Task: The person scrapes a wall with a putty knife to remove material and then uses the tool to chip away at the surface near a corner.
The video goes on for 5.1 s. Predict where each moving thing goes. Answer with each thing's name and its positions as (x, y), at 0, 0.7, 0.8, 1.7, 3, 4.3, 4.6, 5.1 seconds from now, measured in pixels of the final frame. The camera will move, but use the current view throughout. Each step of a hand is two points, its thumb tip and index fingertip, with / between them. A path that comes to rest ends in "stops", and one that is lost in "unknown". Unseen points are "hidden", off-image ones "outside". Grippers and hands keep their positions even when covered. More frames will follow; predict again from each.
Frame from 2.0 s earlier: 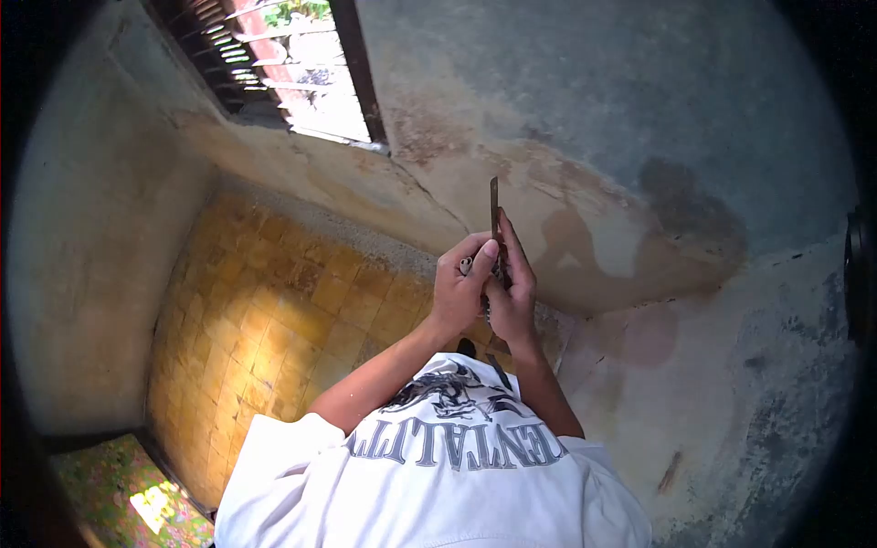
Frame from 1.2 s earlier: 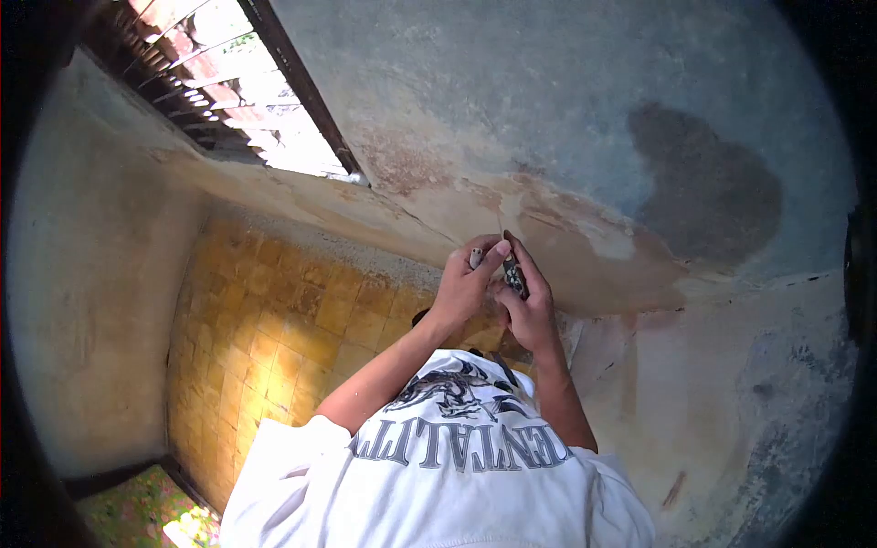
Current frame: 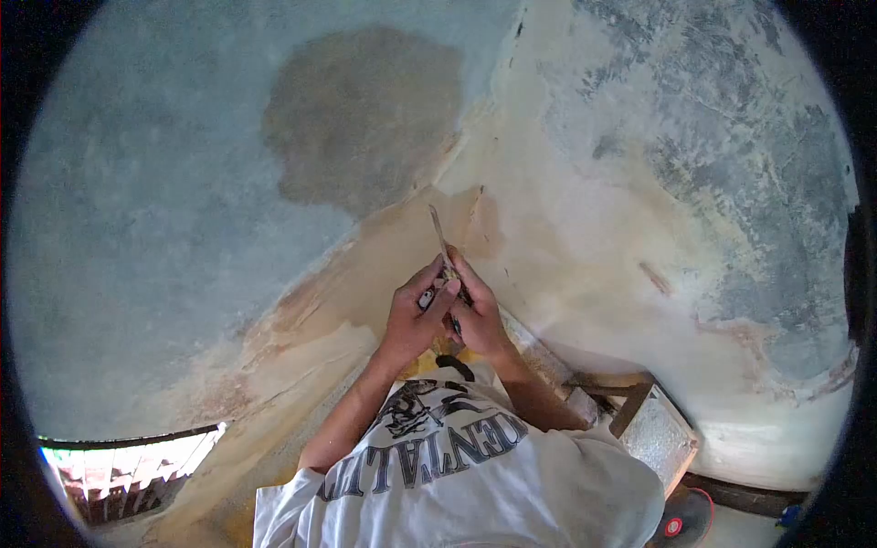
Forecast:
putty knife with patterned handle: (449, 269) (529, 221) (539, 218) (611, 205) (559, 122) stops
small silver metal scraper: (426, 297) (501, 241) (506, 240) (579, 210) (551, 139) stops
left hand: (454, 283)/(445, 256) (532, 233)/(527, 221) (537, 231)/(534, 220) (607, 206)/(602, 204) (567, 131)/(549, 103) (562, 131)/(546, 105) (566, 136)/(549, 106) (560, 132)/(548, 108)
right hand: (442, 294)/(447, 245) (522, 234)/(533, 199) (530, 235)/(542, 201) (608, 236)/(614, 195) (565, 127)/(563, 104) (555, 128)/(555, 109) (562, 143)/(561, 125) (558, 134)/(557, 117)

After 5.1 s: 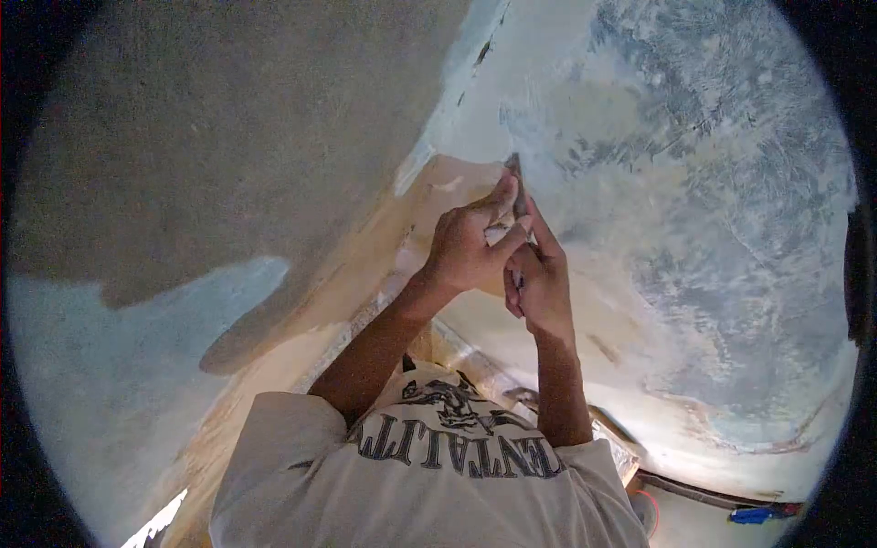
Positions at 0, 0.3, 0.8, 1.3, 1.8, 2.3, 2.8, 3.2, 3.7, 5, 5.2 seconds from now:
putty knife with patterned handle: (521, 214) (533, 222) (525, 222) (518, 225) (511, 220) (511, 217) (509, 216) (513, 219) (516, 224) (506, 202) (512, 209)
left hand: (521, 225)/(507, 179) (534, 231)/(518, 180) (518, 217)/(502, 170) (520, 236)/(507, 181) (511, 243)/(498, 184) (511, 240)/(501, 182) (512, 235)/(499, 177) (512, 229)/(495, 169) (516, 234)/(505, 181) (515, 219)/(499, 166) (519, 219)/(501, 169)
right hand: (517, 238)/(520, 199) (525, 232)/(526, 196) (511, 237)/(513, 194) (512, 243)/(514, 206) (502, 238)/(506, 208) (501, 243)/(508, 211) (503, 242)/(504, 216) (503, 234)/(505, 205) (504, 249)/(513, 216) (498, 234)/(506, 208) (500, 239)/(511, 206)

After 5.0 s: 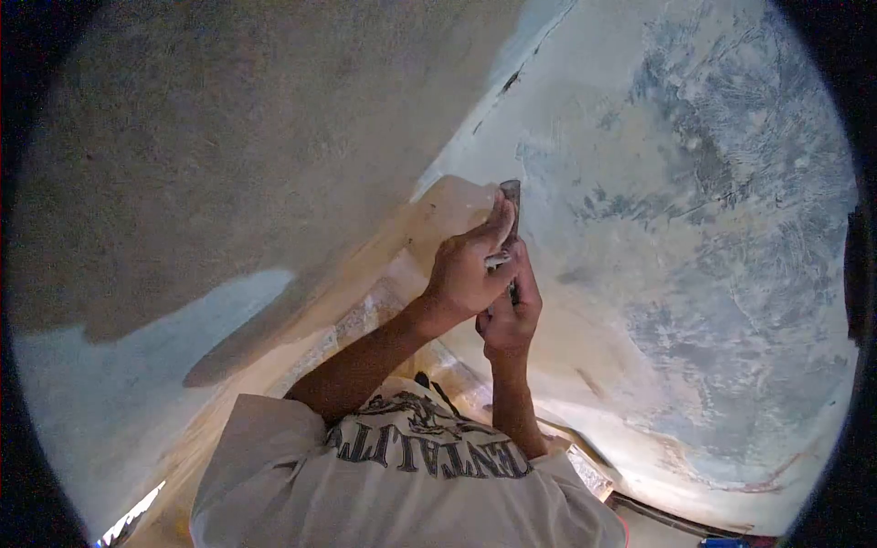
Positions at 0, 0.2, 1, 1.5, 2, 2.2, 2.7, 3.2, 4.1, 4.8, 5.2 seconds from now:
putty knife with patterned handle: (513, 241) (518, 250) (523, 264) (524, 260) (524, 262) (521, 253) (518, 252) (523, 249) (523, 248) (521, 241) (532, 249)
left hand: (520, 260)/(510, 203) (524, 262)/(512, 207) (529, 273)/(518, 217) (526, 261)/(515, 206) (525, 263)/(516, 211) (526, 262)/(517, 210) (526, 256)/(515, 205) (530, 254)/(518, 203) (527, 249)/(519, 201) (529, 243)/(518, 201) (537, 246)/(526, 206)
right hand: (501, 275)/(511, 245) (502, 280)/(517, 246) (506, 290)/(527, 253) (506, 286)/(523, 247) (507, 285)/(525, 248) (504, 286)/(524, 248) (501, 288)/(523, 243) (506, 282)/(523, 241) (502, 280)/(520, 238) (504, 280)/(523, 236) (516, 283)/(533, 236)

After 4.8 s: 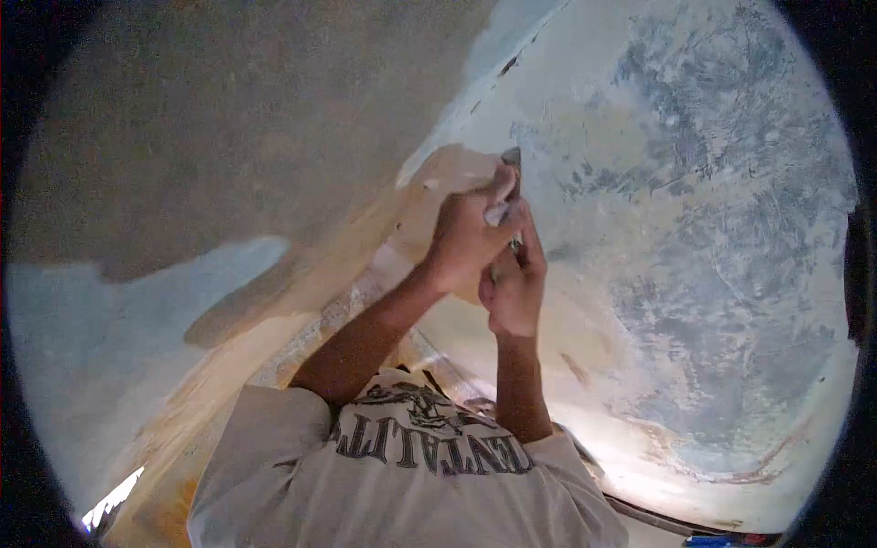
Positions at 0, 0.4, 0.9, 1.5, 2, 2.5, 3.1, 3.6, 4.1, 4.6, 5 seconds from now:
putty knife with patterned handle: (514, 211) (524, 218) (534, 223) (533, 235) (543, 241) (533, 234) (534, 219) (535, 220) (518, 225) (524, 224) (523, 212)
small silver metal scraper: (496, 212) (503, 222) (517, 225) (514, 227) (505, 245) (510, 246) (513, 234) (510, 231) (489, 235) (508, 246) (510, 229)
left hand: (522, 213)/(512, 175) (530, 213)/(519, 179) (539, 222)/(527, 185) (536, 230)/(524, 193) (530, 239)/(522, 189) (508, 239)/(523, 184) (508, 230)/(523, 172) (509, 224)/(520, 169) (516, 227)/(519, 177) (528, 233)/(520, 174) (530, 226)/(524, 164)
right hand: (497, 247)/(515, 208) (508, 249)/(525, 208) (521, 255)/(539, 214) (516, 269)/(533, 224) (539, 291)/(560, 231) (536, 266)/(550, 219) (532, 256)/(546, 208) (532, 259)/(544, 215) (503, 258)/(520, 216) stops

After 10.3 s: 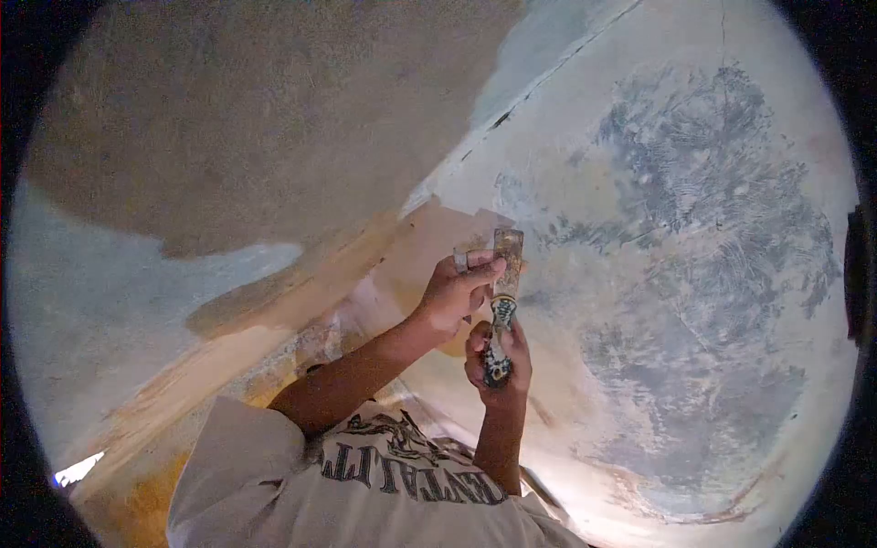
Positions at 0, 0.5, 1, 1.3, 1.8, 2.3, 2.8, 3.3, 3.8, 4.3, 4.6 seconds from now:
putty knife with patterned handle: (503, 301) (502, 276) (501, 262) (499, 259) (492, 253) (493, 240) (497, 262) (490, 264) (487, 232) (499, 281) (507, 265)
small silver metal scraper: (473, 259) (486, 279) (489, 275) (484, 273) (478, 262) (479, 250) (483, 266) (475, 266) (477, 233) (449, 244) (465, 259)
left hand: (500, 262)/(509, 260) (505, 271)/(502, 222) (502, 269)/(502, 215) (499, 267)/(502, 217) (495, 259)/(501, 209) (495, 246)/(500, 198) (501, 260)/(502, 210) (497, 266)/(503, 215) (496, 240)/(493, 187) (486, 257)/(493, 247) (494, 254)/(489, 211)
right hand: (502, 333)/(500, 290) (485, 313)/(507, 264) (494, 274)/(494, 246) (487, 277)/(498, 247) (484, 277)/(494, 246) (488, 262)/(498, 229) (482, 270)/(493, 237) (479, 273)/(488, 243) (482, 252)/(491, 220) (496, 316)/(514, 272) (481, 301)/(511, 256)

